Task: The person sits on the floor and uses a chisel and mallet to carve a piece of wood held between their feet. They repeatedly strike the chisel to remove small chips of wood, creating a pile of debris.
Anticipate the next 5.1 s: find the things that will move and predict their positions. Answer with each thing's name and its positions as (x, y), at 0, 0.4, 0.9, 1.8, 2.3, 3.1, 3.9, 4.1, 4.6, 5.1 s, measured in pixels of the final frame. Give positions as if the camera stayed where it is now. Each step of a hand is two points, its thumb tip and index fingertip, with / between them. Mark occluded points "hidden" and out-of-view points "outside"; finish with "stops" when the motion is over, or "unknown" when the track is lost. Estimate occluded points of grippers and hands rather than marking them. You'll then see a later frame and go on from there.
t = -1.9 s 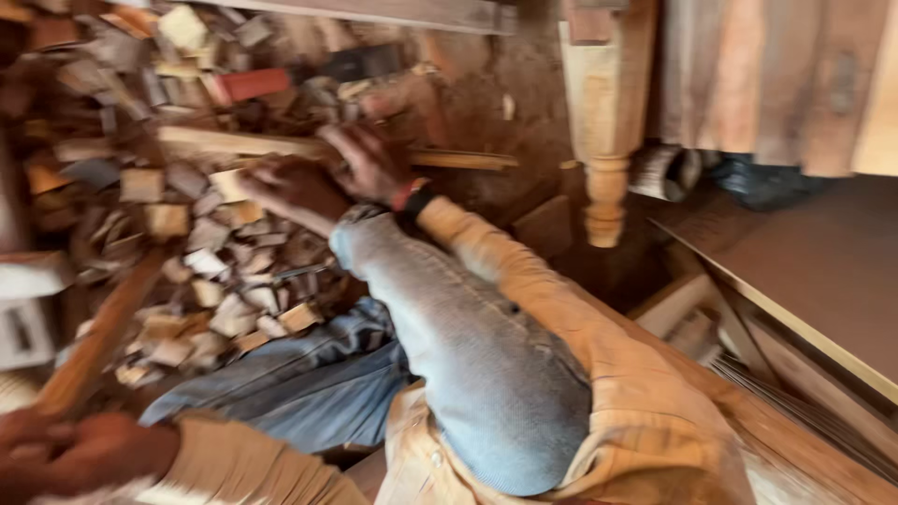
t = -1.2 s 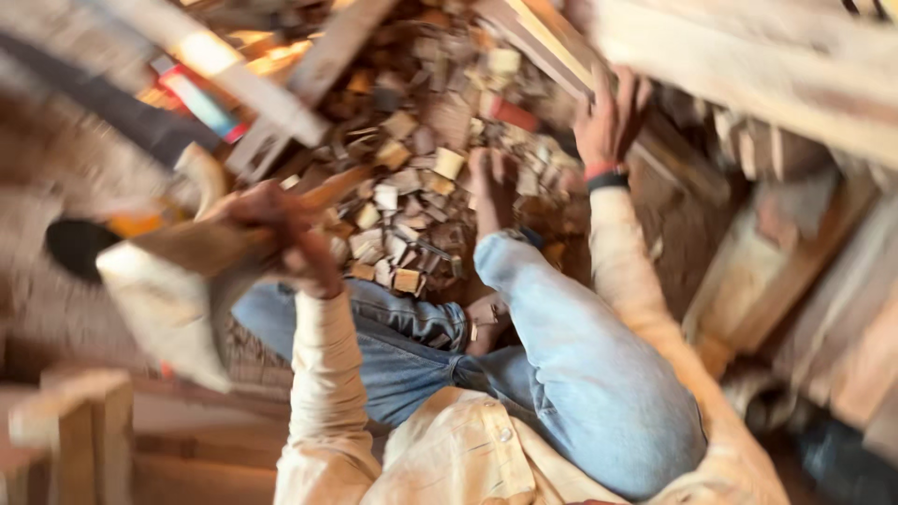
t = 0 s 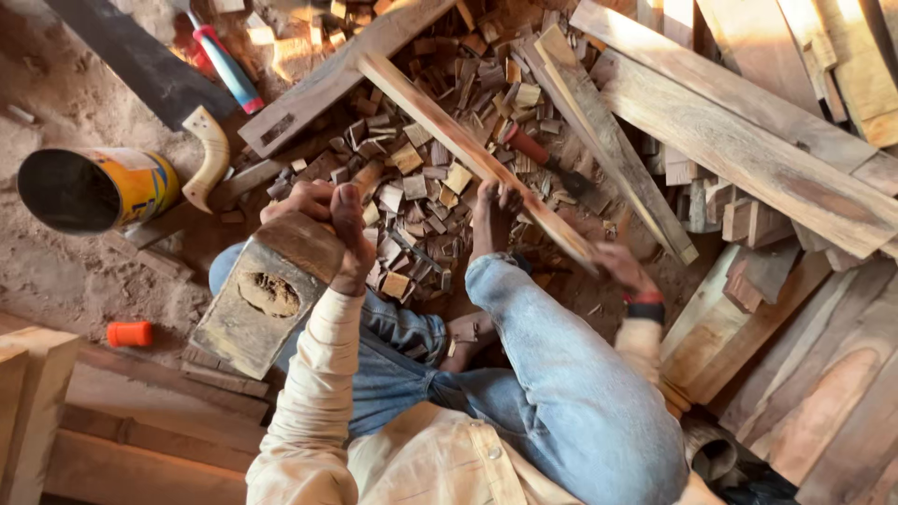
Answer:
steel-headed adze with wooden handle: (274, 281) (257, 288) (253, 289) (211, 288) (236, 288) (244, 289) (229, 286) (225, 275) (230, 253) (222, 153)
red-handled chisel: (537, 154) (537, 154) (537, 154) (537, 154) (513, 141) (550, 104) (518, 109) (529, 112) (527, 115) (499, 128)
reddish-streaked wooden strip: (480, 161) (469, 152) (517, 176) (508, 186) (491, 168) stops
left hand: (341, 181)/(348, 207) (338, 187)/(328, 222) (331, 190)/(314, 219) (305, 189)/(275, 213) (327, 182)/(291, 205) (327, 191)/(304, 215) (322, 185)/(303, 209) (337, 176)/(308, 182) (360, 179)/(328, 174) (373, 153)/(365, 124)
right hand: (587, 255)/(588, 247) (523, 204)/(517, 178) (559, 236)/(564, 219) (552, 250)/(557, 231) (506, 155)/(515, 126) (556, 88)/(554, 100) (495, 97)/(503, 107) (507, 99)/(514, 109) (501, 104)/(507, 104) (447, 125)/(464, 119)

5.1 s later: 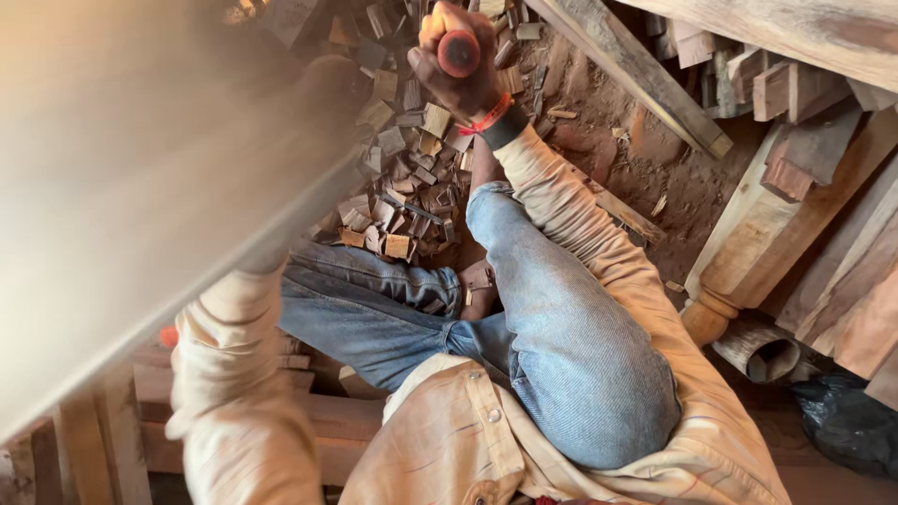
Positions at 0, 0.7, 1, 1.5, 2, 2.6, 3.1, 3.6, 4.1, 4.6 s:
steel-headed adze with wooden handle: (140, 168) (398, 29) (215, 132) (362, 84) (234, 174) (239, 175) (254, 176) (261, 173) (329, 25) (385, 19)
red-handled chisel: (457, 53) hidden hidden hidden (507, 14) (494, 28) (488, 36) (481, 44) (457, 53) hidden
left hand: (302, 126)/(286, 95) (371, 87)/(363, 81) (389, 127)/(369, 121) (397, 122)/(384, 110) (354, 119)/(352, 99) (364, 116)/(357, 87) (365, 116)/(372, 89) (371, 124)/(359, 90) (386, 114)/(370, 79) (375, 87)/(364, 64)
right hand: (410, 62)/(428, 50) (402, 78)/(398, 52) (411, 71)/(410, 54) (413, 46)/(413, 39) outside outside/(499, 18) unknown

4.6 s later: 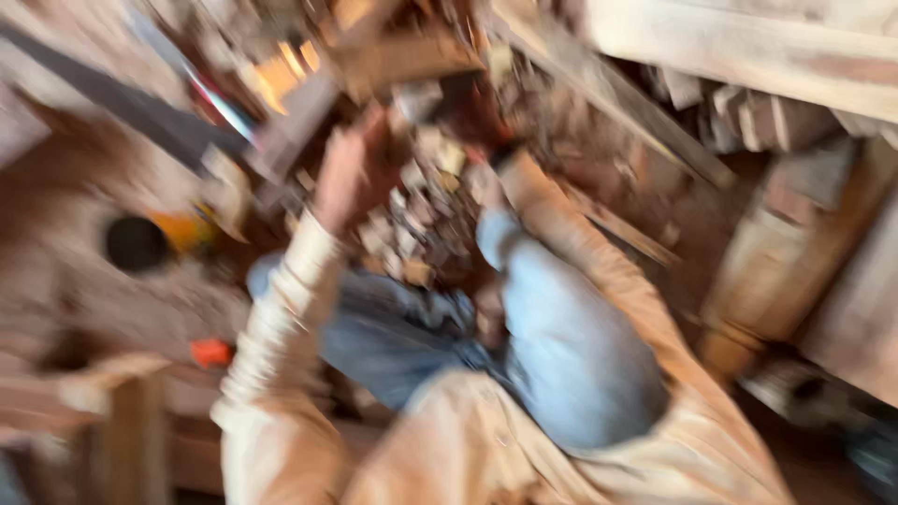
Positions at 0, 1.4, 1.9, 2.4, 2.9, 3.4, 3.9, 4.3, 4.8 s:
steel-headed adze with wooden handle: (407, 73) (301, 163) (266, 250) (262, 233) (267, 222) (287, 208) (441, 76) (442, 65) (274, 188)
red-handled chisel: hidden hidden (522, 67) (517, 68) (506, 76) (495, 76) (501, 72) (505, 69) (510, 65)
left hand: (397, 128)/(389, 109) (397, 153)/(402, 127) (360, 162)/(339, 154) (360, 151)/(347, 167) (365, 161)/(359, 162) (397, 180)/(388, 144) (418, 123)/(410, 107) (412, 119)/(406, 68) (395, 157)/(377, 117)

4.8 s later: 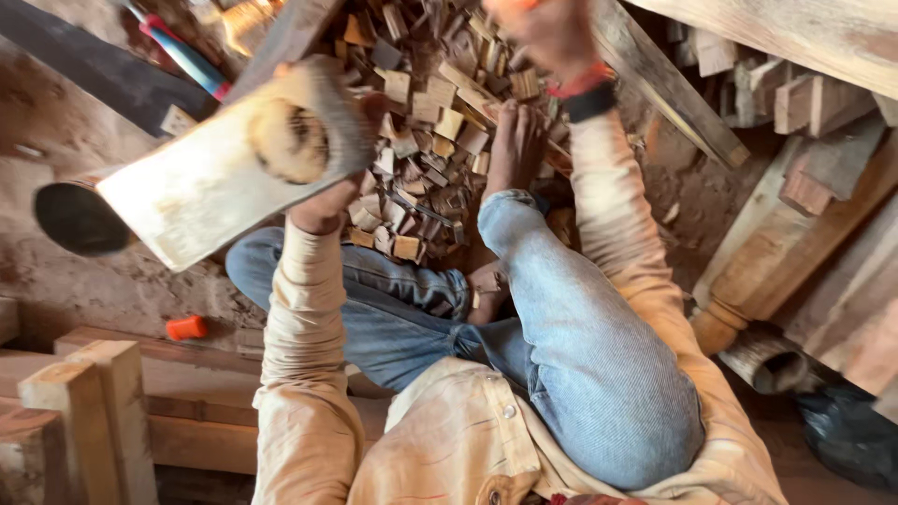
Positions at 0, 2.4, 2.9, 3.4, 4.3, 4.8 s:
steel-headed adze with wooden handle: (246, 161) (281, 216) (281, 214) (476, 30) (485, 2) (296, 130)
red-handled chisel: (519, 7) hidden hidden hidden hidden outside
left hand: (387, 125)/(366, 77) (384, 108)/(344, 104) (374, 102)/(344, 89) (432, 36)/outside (432, 67)/outside (433, 90)/(404, 58)

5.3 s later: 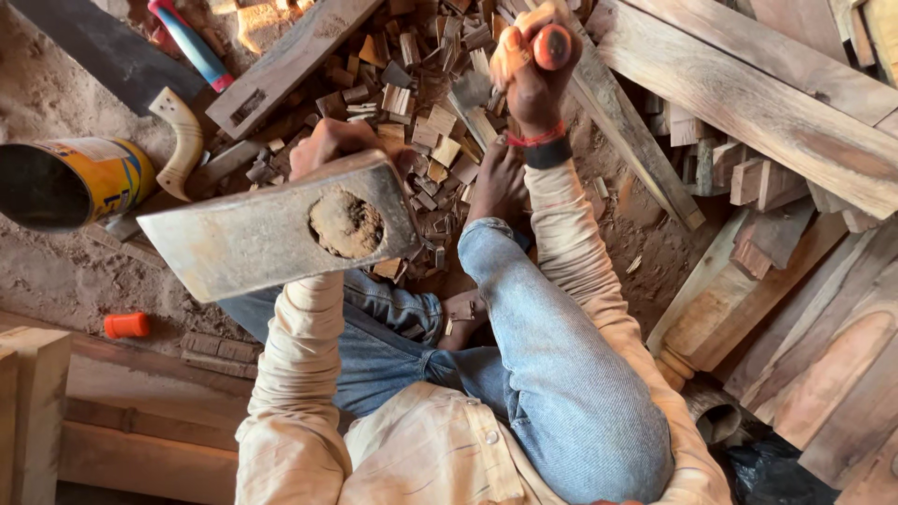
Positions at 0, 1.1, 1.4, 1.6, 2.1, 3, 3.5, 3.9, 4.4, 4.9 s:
steel-headed adze with wooden handle: (281, 227) (404, 161) (457, 53) (460, 69) (506, 67) (447, 120) (485, 96) (454, 105) (525, 78) (543, 75)
left hand: (419, 162)/(378, 146) (460, 144)/(445, 115) (432, 107)/(427, 91) (439, 103)/(452, 68) (439, 103)/(435, 80) (438, 165)/(426, 132) (449, 141)/(438, 123) (426, 144)/(424, 129) (447, 129)/(440, 106) (451, 121)/(441, 73)
right hand: (509, 38)/(523, 42) (472, 84)/(491, 77) (447, 65)/(464, 49) (452, 65)/(470, 43) (456, 74)/(471, 37) (506, 76)/(516, 29) (510, 68)/(511, 32) (507, 73)/(503, 45) (496, 147)/(506, 147) (504, 81)/(519, 59)

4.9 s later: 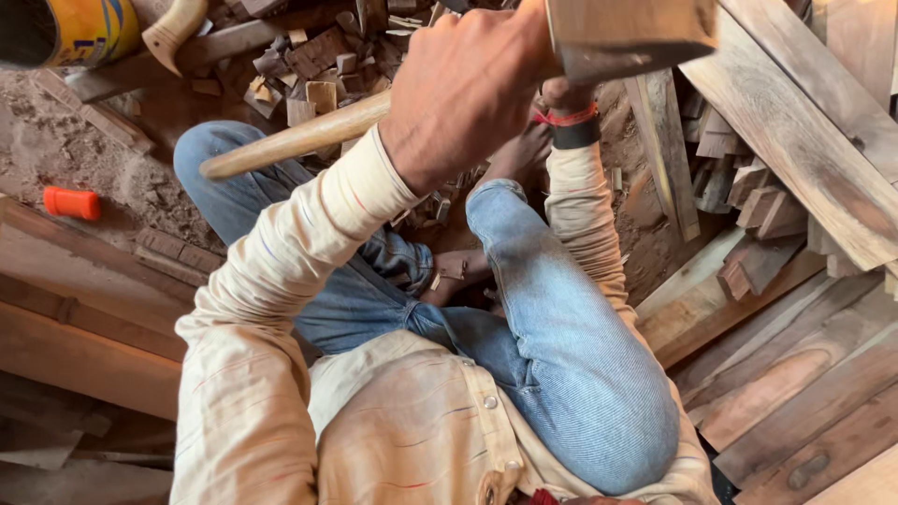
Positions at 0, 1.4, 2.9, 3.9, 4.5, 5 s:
steel-headed adze with wooden handle: (631, 39) (218, 5) (319, 93) (566, 37) (399, 48) (561, 15)
red-handled chisel: hidden (521, 82) (589, 48) hidden hidden hidden
reddish-streaked wooden strip: hidden (507, 113) (529, 85) stops
left hand: (511, 64)/(524, 3) (408, 17)/outside (435, 92)/(430, 47) (484, 34)/(498, 4) (503, 91)/(507, 60) (460, 27)/outside
right hand: (551, 39)/(572, 20) (487, 103)/(513, 94) (570, 29)/(604, 17) (510, 25)/outside (606, 49)/(633, 22) (530, 10)/outside

